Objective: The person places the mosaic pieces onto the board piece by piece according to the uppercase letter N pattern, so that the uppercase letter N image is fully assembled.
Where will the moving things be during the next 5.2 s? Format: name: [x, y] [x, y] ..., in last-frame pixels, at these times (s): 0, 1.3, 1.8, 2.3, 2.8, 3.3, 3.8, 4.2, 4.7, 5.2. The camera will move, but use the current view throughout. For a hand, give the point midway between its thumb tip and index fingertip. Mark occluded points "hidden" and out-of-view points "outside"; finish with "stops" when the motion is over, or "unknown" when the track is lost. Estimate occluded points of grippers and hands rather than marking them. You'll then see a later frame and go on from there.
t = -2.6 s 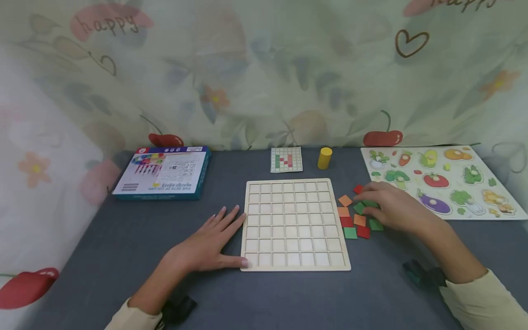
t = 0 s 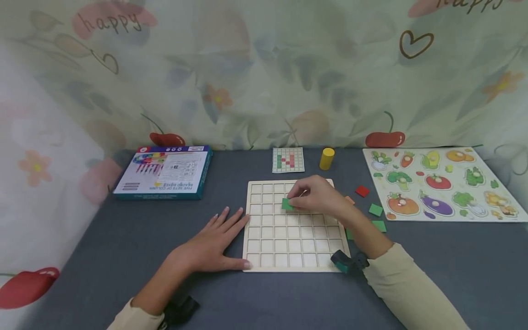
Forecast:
green square mosaic tile: [287, 204] [267, 209] stops
green square mosaic tile: [350, 235] [350, 235] [350, 235] [350, 235] [352, 234] [353, 237] [353, 237] [352, 231] [335, 226] [313, 225]
right hand: [288, 201] [268, 205] [301, 202] [351, 228] [353, 234] [353, 235] [351, 234] [349, 228] [334, 222] [313, 220]

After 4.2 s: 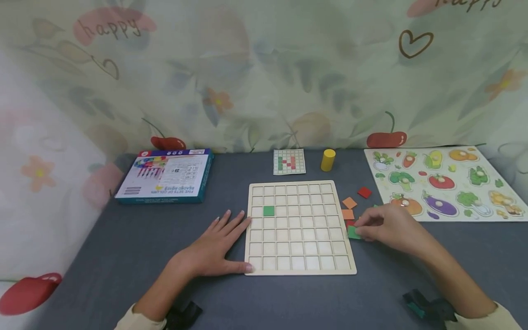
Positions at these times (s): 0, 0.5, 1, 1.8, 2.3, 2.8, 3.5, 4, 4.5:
green square mosaic tile: [354, 233] [337, 227] [315, 227] [280, 222] [269, 222] stops
right hand: [352, 229] [337, 224] [314, 222] [281, 217] [271, 217] [271, 219] [272, 226] [301, 219] [358, 211]

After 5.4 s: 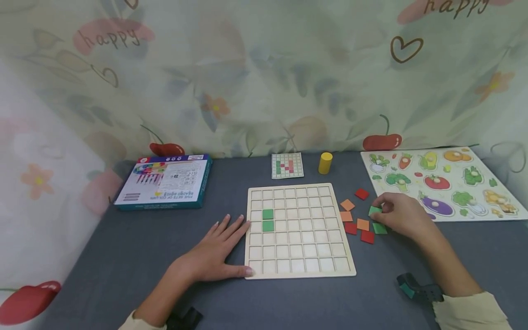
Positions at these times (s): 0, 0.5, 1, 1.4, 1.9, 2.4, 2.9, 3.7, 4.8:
green square mosaic tile: [375, 212] [374, 211] [365, 210] [348, 212] [324, 217] [298, 224] [278, 236] [267, 238] [268, 239]
right hand: [368, 210] [370, 205] [361, 205] [346, 207] [322, 211] [297, 218] [278, 230] [270, 243] [366, 225]

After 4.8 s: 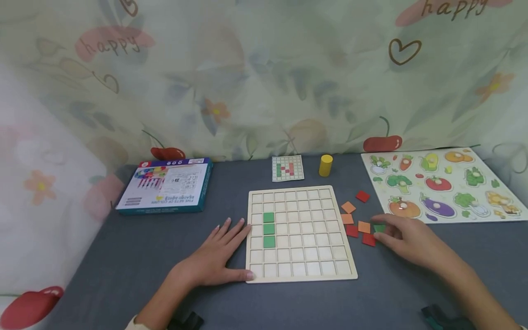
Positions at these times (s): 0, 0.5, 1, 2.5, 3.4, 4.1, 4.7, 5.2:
green square mosaic tile: [380, 228] [379, 228] [381, 228] [346, 230] [298, 241] [270, 254] stops
right hand: [367, 227] [369, 228] [370, 228] [339, 224] [296, 236] [269, 247] [269, 249] [269, 252]

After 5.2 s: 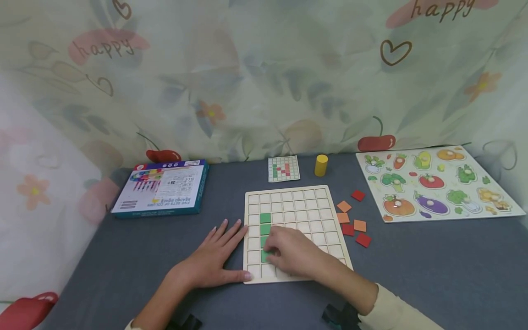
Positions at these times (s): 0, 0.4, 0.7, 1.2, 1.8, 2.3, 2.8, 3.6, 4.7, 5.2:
red square mosaic tile: [358, 195] [358, 195] [358, 195] [358, 195] [358, 195] [362, 197] [355, 201] [324, 211] [281, 227] [278, 229]
right hand: [266, 253] [269, 256] [278, 244] [326, 199] [351, 195] [354, 195] [350, 197] [321, 207] [279, 222] [276, 223]

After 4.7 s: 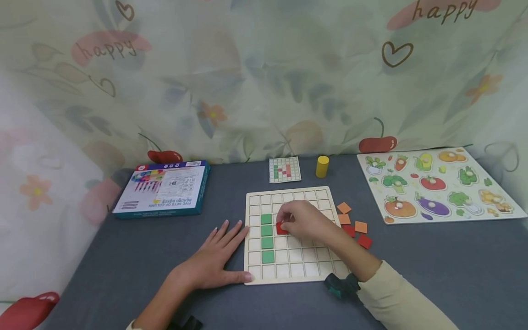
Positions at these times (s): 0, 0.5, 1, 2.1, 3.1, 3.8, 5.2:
red square mosaic tile: [349, 230] [349, 230] [349, 230] [349, 230] [349, 231] [349, 233] [312, 234]
right hand: [280, 223] [277, 224] [275, 229] [353, 222] [348, 227] [348, 226] [312, 227]

